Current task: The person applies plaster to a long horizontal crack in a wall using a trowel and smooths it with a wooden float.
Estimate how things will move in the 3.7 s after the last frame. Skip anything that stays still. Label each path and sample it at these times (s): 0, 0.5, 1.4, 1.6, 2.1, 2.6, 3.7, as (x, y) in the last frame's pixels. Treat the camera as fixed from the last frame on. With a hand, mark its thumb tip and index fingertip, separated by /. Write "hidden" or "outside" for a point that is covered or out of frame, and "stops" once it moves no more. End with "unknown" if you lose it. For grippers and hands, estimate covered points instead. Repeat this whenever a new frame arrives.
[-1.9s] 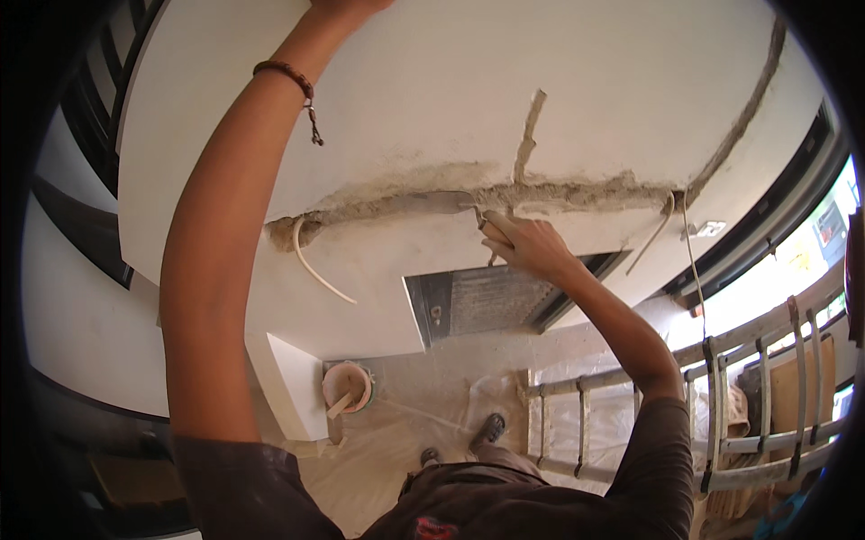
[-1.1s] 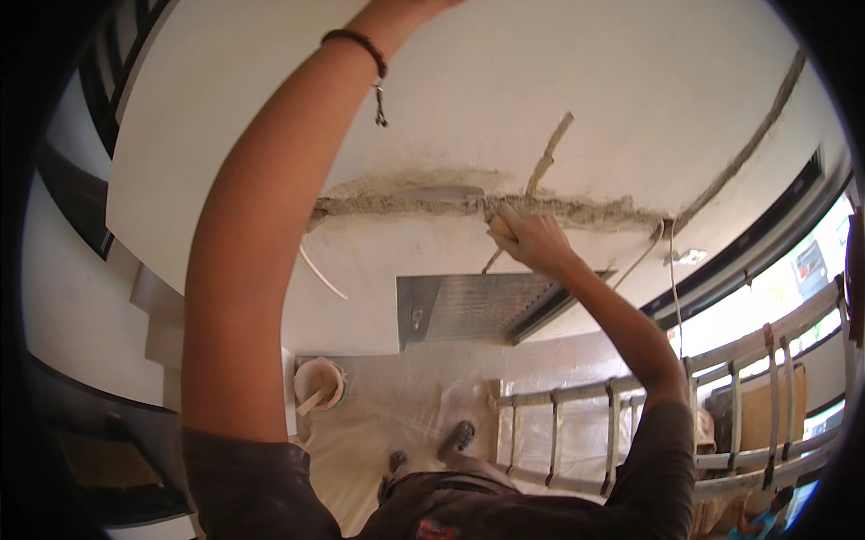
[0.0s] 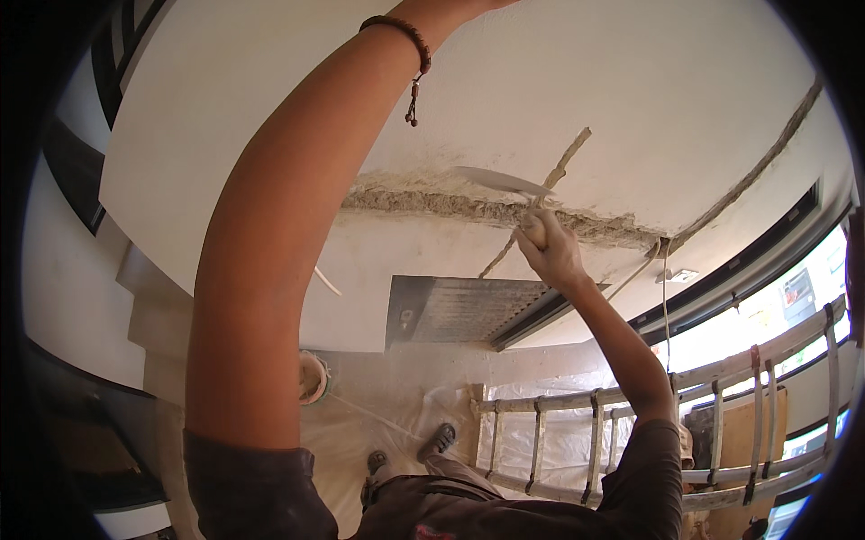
metal trowel with wooden handle: (522, 193) (515, 195) (506, 218) (504, 207) (495, 197) (353, 253) (485, 259)
right hand: (512, 234)/(526, 219) (508, 235)/(523, 228) (516, 244)/(529, 232) (515, 236)/(527, 226) (500, 232)/(509, 220) (367, 277)/(380, 269) (502, 280)/(501, 278)

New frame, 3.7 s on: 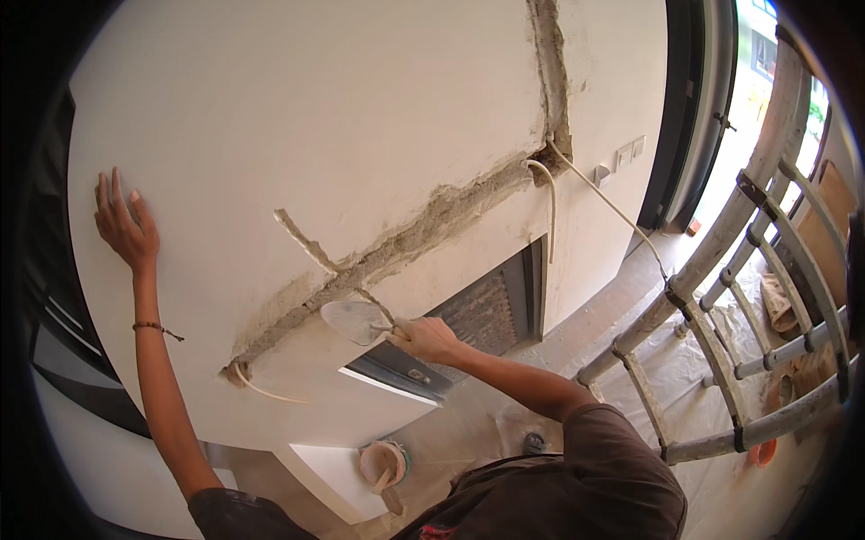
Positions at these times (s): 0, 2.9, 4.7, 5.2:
metal trowel with wooden handle: (374, 325) (581, 447) (423, 511) (369, 484)
long wooden float: (383, 479) (383, 479) (367, 473) (547, 246)
left hand: (135, 188)/(119, 165) (233, 244)/(224, 234) (415, 503)/(413, 500) (391, 472)/(388, 468)
right hand: (395, 334)/(408, 326) (577, 449)/(593, 453) (369, 493)/(374, 481) (530, 271)/(537, 260)

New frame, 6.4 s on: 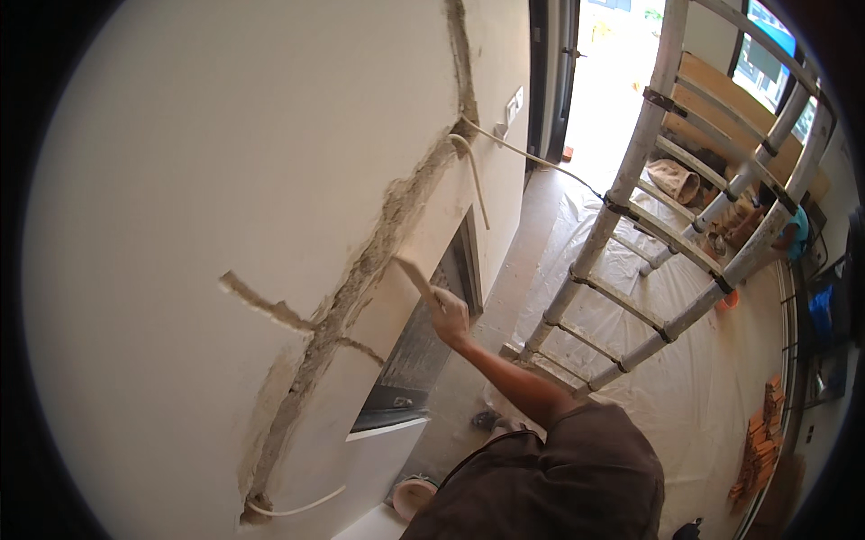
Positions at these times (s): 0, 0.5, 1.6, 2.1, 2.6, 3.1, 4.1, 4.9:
metal trowel with wooden handle: hidden hidden (430, 526) (399, 526) (410, 537) (414, 526) (432, 508) (414, 534)
long wooden float: (424, 289) (477, 221) (466, 197) (448, 291) (435, 277) (437, 279) (452, 167) (404, 239)
left hand: (424, 488)/(416, 485) (426, 493)/(417, 490) (437, 528)/(427, 527) (422, 535)/(412, 532) (429, 538)/(418, 534) (434, 531)/(422, 526) (454, 509)/(441, 503) (431, 536)/(427, 536)
right hand: (435, 287)/(435, 280) (474, 234)/(472, 229) (467, 208)/(465, 203) (438, 294)/(437, 292) (430, 272)/(425, 271) (430, 274)/(426, 273) (450, 175)/(451, 164) (383, 267)/(386, 252)

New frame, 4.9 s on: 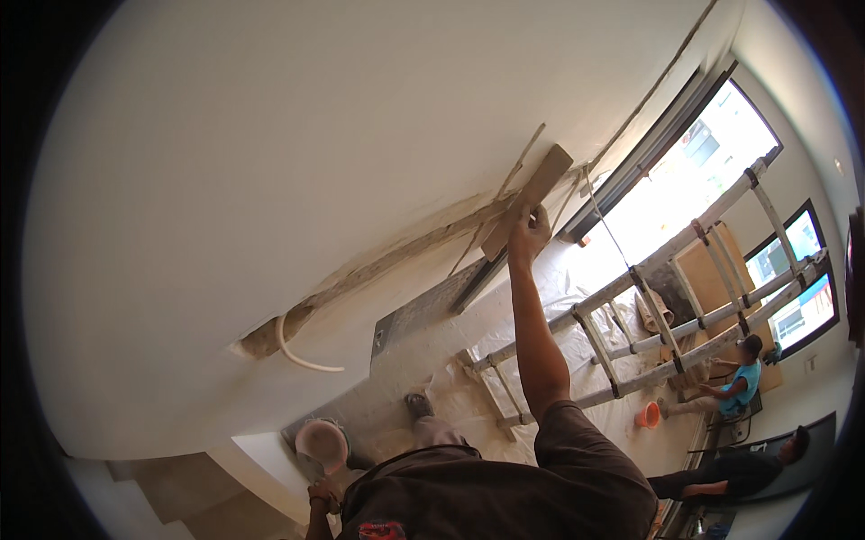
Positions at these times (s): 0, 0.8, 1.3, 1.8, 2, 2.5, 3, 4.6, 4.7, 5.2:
metal trowel with wooden handle: (315, 477) (314, 493) (312, 491) (311, 491) (309, 488) (308, 494) (287, 493) (368, 395) (372, 375) (362, 444)
long wooden float: (527, 202) (469, 238) (432, 260) (390, 286) (379, 289) (354, 305) (367, 309) (536, 454) (548, 470) (521, 508)
left hand: (333, 485)/(327, 484) (321, 496)/(319, 499) (317, 494)/(318, 499) (327, 503)/(321, 498) (317, 491)/(317, 493) (324, 504)/(317, 501) (293, 494)/(297, 501) (369, 404)/(359, 404) (373, 392)/(364, 389) (367, 451)/(365, 439)
right hand: (526, 206)/(528, 200) (467, 246)/(469, 240) (429, 270)/(430, 265) (384, 300)/(386, 288) (372, 303)/(377, 292) (353, 327)/(355, 316) (364, 328)/(370, 322) (527, 454)/(527, 455) (552, 467)/(554, 467) outside

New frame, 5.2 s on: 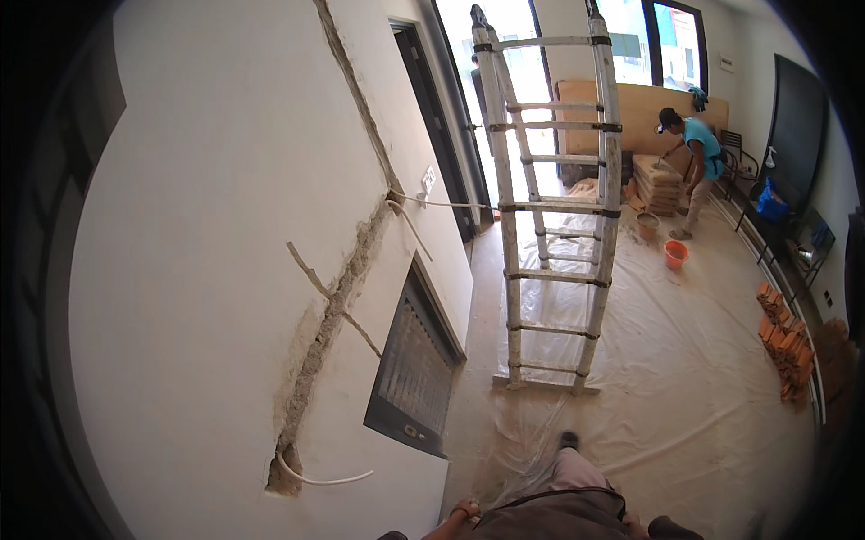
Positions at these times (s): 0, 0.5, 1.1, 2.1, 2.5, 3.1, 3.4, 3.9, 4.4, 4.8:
metal trowel with wooden handle: (476, 508) (476, 514) (544, 401) (569, 303) (492, 286) (422, 174) (332, 74) (335, 78) (324, 73) (328, 95)
long wooden float: (640, 430) (649, 478) (651, 425) hidden hidden hidden hidden hidden hidden hidden
left hand: (482, 509)/(476, 502) (477, 489)/(472, 494) (555, 409)/(551, 412) (458, 304)/(458, 308) (379, 184)/(374, 181) (399, 146)/(378, 146) (348, 78)/(335, 85) (345, 80)/(338, 92) (329, 75)/(332, 86) (331, 102)/(334, 114)
right hand: (615, 521)/(621, 515) (652, 465)/(656, 462) (642, 424)/(643, 421) (567, 298)/(568, 308) (512, 288)/(515, 297) (435, 179)/(434, 187) (346, 84)/(335, 89) (348, 83)/(337, 89) (338, 82)/(329, 89) (346, 97)/(334, 108)

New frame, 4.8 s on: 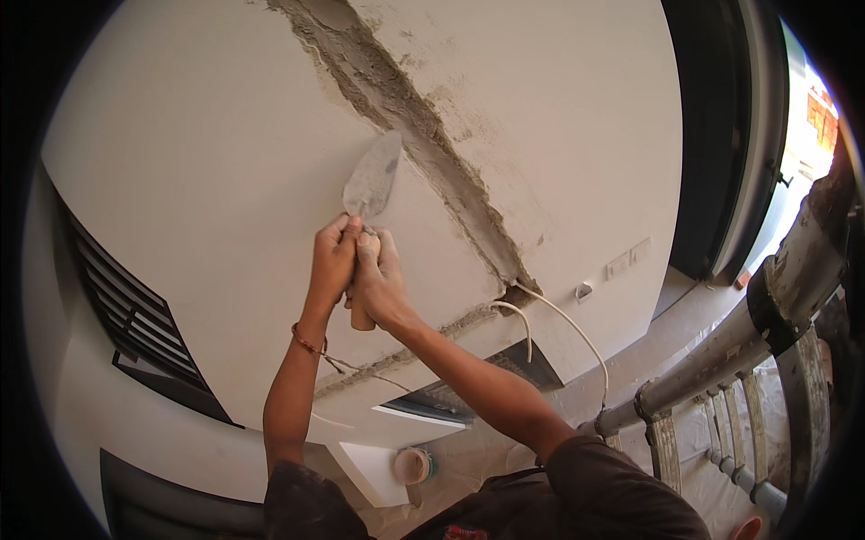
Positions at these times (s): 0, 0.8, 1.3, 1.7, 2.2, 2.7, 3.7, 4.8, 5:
metal trowel with wooden handle: (366, 205) (410, 248) (448, 293) (458, 313) (472, 322) (523, 222) (538, 210) (548, 279) (549, 270)
left hand: (365, 225)/(366, 248) (413, 267)/(408, 283) (439, 296)/(435, 307) (450, 309)/(445, 318) (467, 321)/(462, 329) (458, 320)/(460, 310) (284, 259)/(262, 250) stops
right hand: (370, 241)/(364, 243) (422, 281)/(409, 284) (448, 308)/(436, 310) (458, 323)/(444, 325) (473, 330)/(460, 329) (522, 269)/(528, 270) (534, 251)/(549, 257) (545, 296)/(555, 302) (542, 291)/(550, 298)

